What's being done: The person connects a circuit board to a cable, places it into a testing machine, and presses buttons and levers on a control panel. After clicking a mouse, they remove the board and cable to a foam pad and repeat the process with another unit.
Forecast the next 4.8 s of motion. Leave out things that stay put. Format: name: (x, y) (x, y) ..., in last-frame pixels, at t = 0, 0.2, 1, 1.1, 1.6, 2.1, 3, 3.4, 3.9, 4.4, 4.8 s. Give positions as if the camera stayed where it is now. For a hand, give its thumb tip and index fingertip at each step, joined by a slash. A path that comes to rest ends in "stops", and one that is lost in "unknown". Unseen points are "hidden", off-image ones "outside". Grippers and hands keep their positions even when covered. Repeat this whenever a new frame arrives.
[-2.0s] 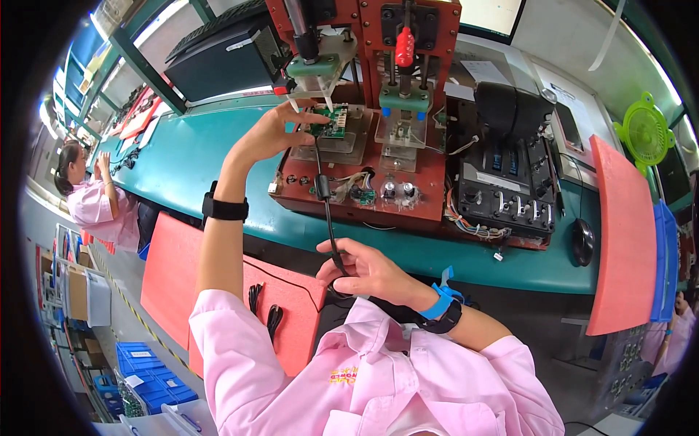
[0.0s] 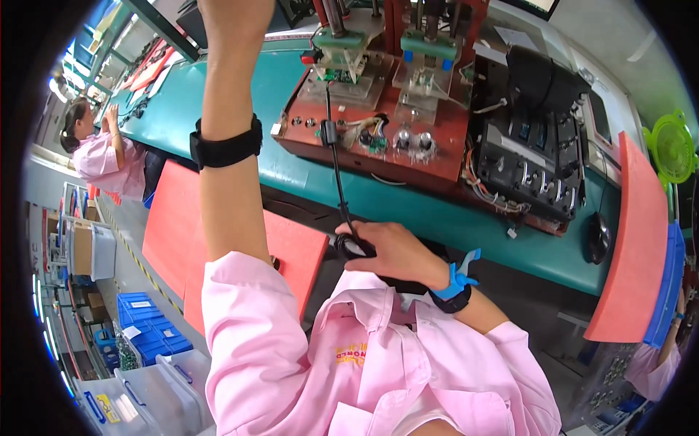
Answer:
bundled black USB cable: (352, 242) (356, 236) (335, 234) (331, 235) (303, 242) (273, 202) (257, 188) (276, 198) (263, 193) (267, 195) (241, 178)
left hand: outside outside (289, 221)/(279, 198) (290, 227)/(297, 208) (237, 234)/(252, 220) (273, 156)/(280, 165) (246, 106)/(242, 113) (298, 110)/(292, 112) (295, 116)/(297, 109) (283, 114)/(286, 110) (273, 120)/(280, 104)
right hand: (348, 266)/(342, 232) (357, 262)/(349, 237) (341, 224)/(342, 226) (344, 215)/(341, 225) (338, 206)/(340, 206) (333, 193)/(336, 195) (350, 206)/(369, 204) (332, 124)/(341, 116) (304, 129)/(311, 125) (296, 114)/(302, 116) (292, 116)/(300, 113)

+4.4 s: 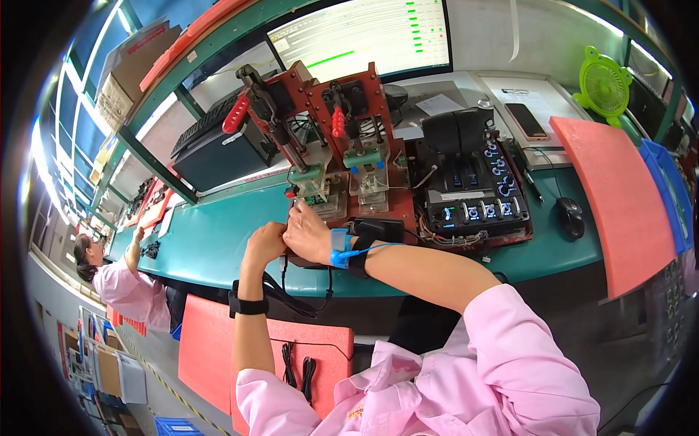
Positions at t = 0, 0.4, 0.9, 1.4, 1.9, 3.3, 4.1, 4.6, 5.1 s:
bundled black USB cable: (289, 299) (270, 287) stops
left hand: (285, 239)/(286, 236) (279, 245)/(280, 233) (291, 252)/(297, 236) (322, 250)/(321, 222) (302, 256)/(314, 233) (340, 246)/(336, 241) (320, 255)/(321, 231) (323, 250)/(321, 227) (344, 245)/(335, 217)
right hand: (295, 237)/(299, 237) (292, 239)/(297, 236) (301, 254)/(302, 246) (344, 298)/(337, 274) (338, 274)/(329, 232) (422, 288)/(421, 286) (375, 288)/(370, 257) (363, 274)/(356, 238) (370, 278)/(361, 241)

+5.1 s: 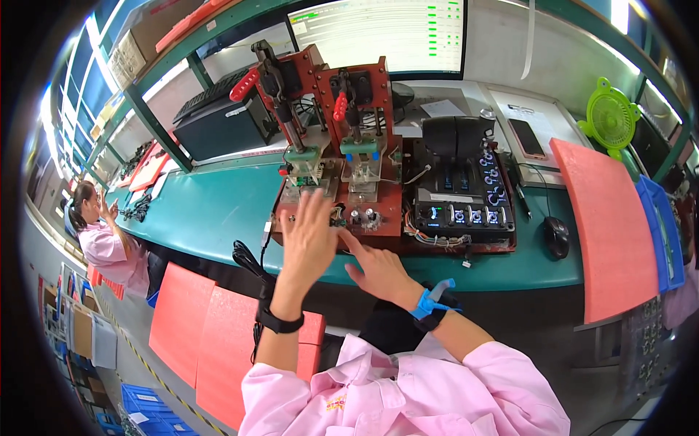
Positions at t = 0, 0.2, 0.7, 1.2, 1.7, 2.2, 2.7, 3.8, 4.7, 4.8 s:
left hand: (329, 230)/(324, 201) (357, 243)/(351, 210) (365, 247)/(351, 225) (379, 249)/(373, 212) (373, 238)/(369, 210) (349, 242)/(344, 221) (353, 245)/(344, 209) (368, 244)/(364, 205) (373, 212)/(367, 209) (372, 214)/(367, 211)
right hand: (349, 266)/(345, 228) (368, 291)/(366, 273) (398, 279)/(395, 280) (398, 283)/(395, 283) stops

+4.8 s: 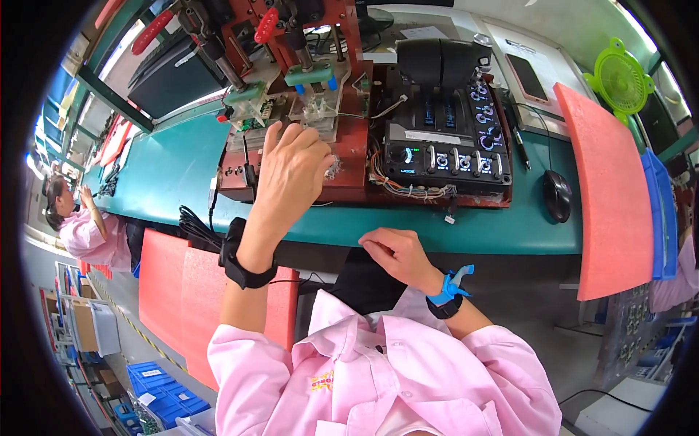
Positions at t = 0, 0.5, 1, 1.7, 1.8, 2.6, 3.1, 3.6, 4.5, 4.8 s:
left hand: (329, 158)/(324, 154) (349, 201)/(345, 196) (368, 220)/(353, 228) (377, 222)/(363, 230) (377, 222)/(363, 231) (377, 223)/(363, 230) (374, 220)/(362, 228) stops
right hand: (366, 244)/(363, 243) (396, 259)/(395, 251) (398, 164)/(408, 151) (411, 155)/(411, 156) (410, 154)/(420, 153) (463, 177)/(479, 173) (492, 180)/(494, 173) (489, 147)/(500, 145) (491, 129)/(504, 135) (496, 138)/(497, 127)

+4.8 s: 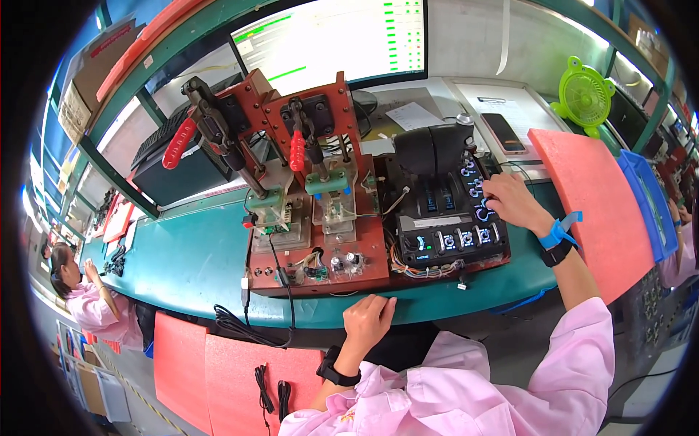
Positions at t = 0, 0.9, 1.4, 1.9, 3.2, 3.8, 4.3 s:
black throttle lever: (431, 149) (431, 149) (431, 149) (418, 151) (430, 150) (423, 157) (414, 151)
right hand: (487, 203)/(487, 193) (469, 175)/(468, 168) (474, 135)/(479, 124) (374, 130)/(396, 132) (389, 128)/(408, 108) (388, 156)/(401, 133) (374, 131)/(389, 134)

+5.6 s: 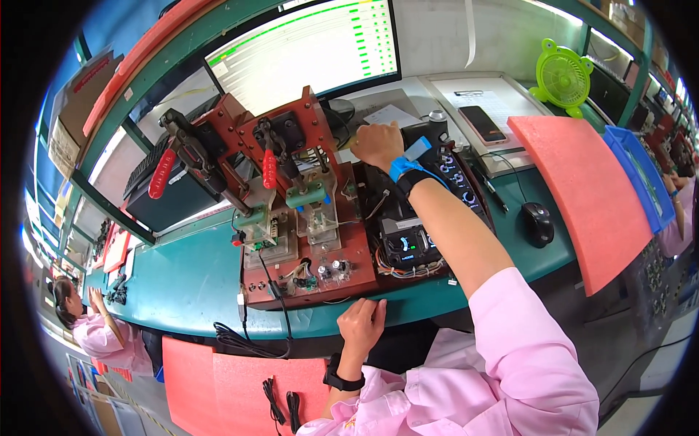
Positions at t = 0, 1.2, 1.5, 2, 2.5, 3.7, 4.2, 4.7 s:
right hand: (353, 139)/(365, 141) (532, 223)/(533, 207) (535, 224)/(536, 208) (536, 224)/(538, 210) (536, 224)/(537, 210) (531, 219)/(533, 205) stops

